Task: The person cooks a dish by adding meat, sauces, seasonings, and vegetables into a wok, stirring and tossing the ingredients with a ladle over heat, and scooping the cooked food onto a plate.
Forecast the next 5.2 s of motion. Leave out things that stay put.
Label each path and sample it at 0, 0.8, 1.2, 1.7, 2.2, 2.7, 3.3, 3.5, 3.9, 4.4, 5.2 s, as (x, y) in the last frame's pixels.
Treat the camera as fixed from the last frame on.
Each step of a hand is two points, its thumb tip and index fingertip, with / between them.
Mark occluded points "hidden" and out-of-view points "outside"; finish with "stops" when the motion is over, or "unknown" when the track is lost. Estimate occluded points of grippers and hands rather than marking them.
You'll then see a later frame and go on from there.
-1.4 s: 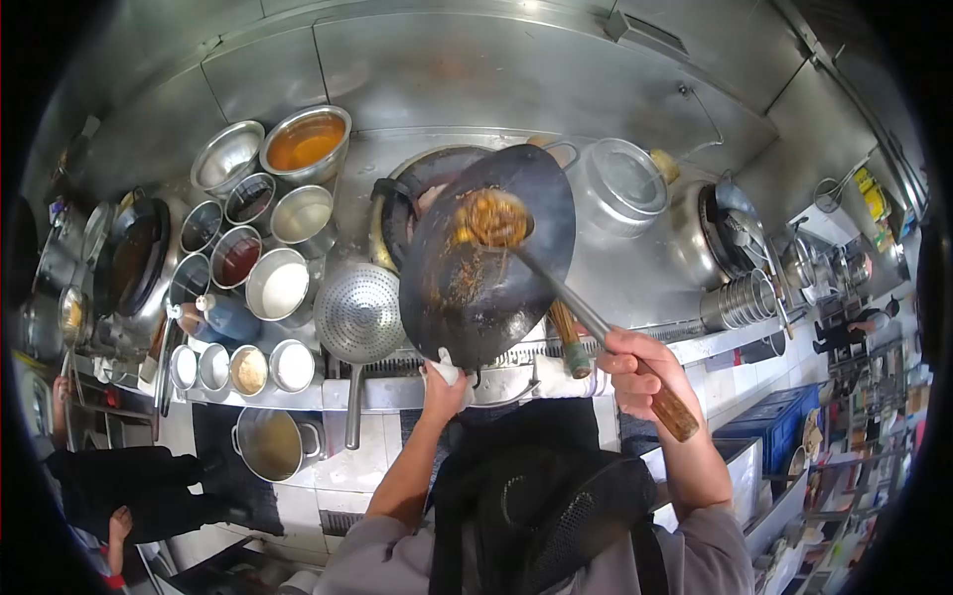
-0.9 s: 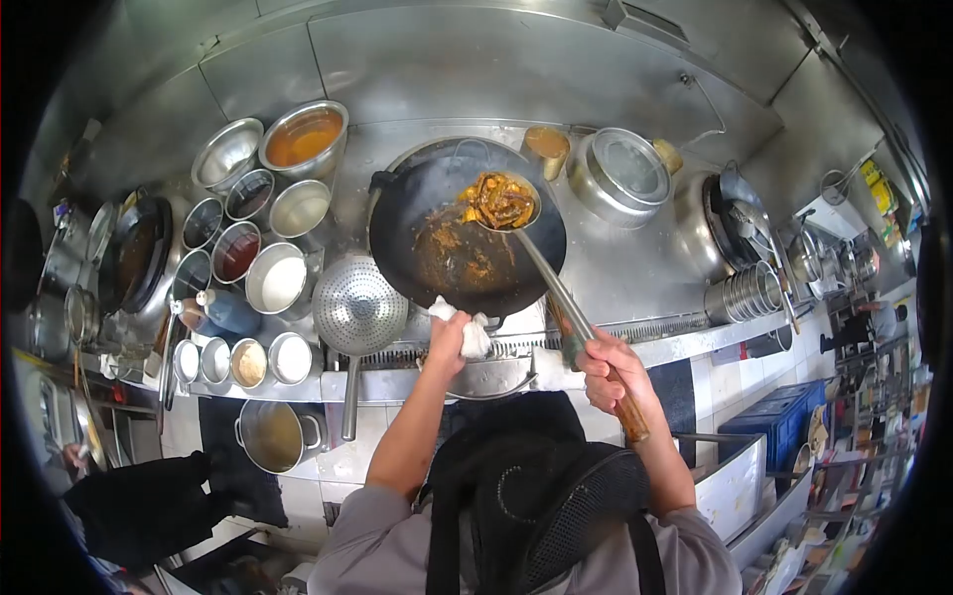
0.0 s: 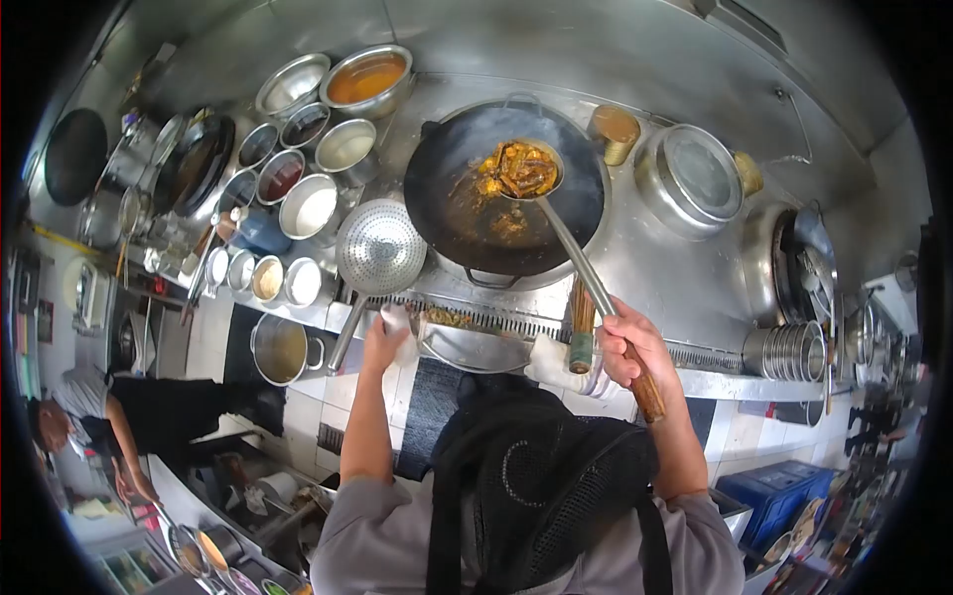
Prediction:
long metal ladle with wooden handle: (575, 256) (339, 484) outside outside outside outside outside outside outside outside outside
stir-fried meat and vegetables: (523, 170) (281, 480) outside outside outside outside outside stops
left hand: (410, 331)/(393, 319) (426, 513)/(423, 523) (464, 561)/(471, 565) (484, 580)/(492, 578) (481, 583)/(489, 580) stops
right hand: (612, 319)/(590, 298) (416, 473)/(396, 460) outside outside outside outside outside outside outside outside outside

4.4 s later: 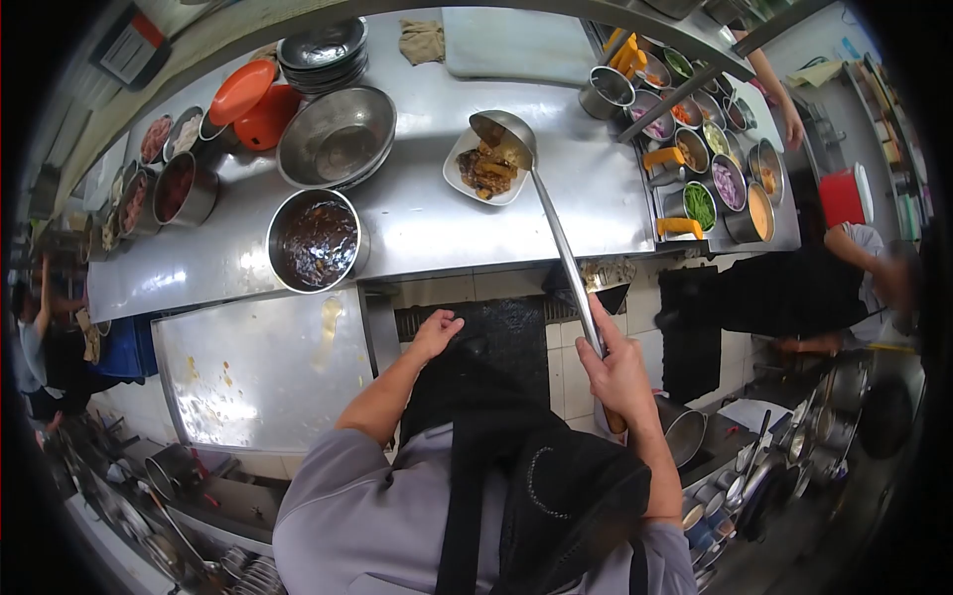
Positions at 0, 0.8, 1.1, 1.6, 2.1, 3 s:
long metal ladle with wooden handle: (560, 241) (563, 242) (554, 251) (608, 256) (702, 570) outside
left hand: (462, 321)/(450, 314) (557, 230)/(568, 237) (547, 226)/(563, 235) (483, 321)/(488, 332) (585, 438)/(585, 429) outside
right hand: (581, 345)/(592, 297) (576, 355)/(590, 309) (566, 356)/(580, 310) (636, 329)/(611, 300) outside outside

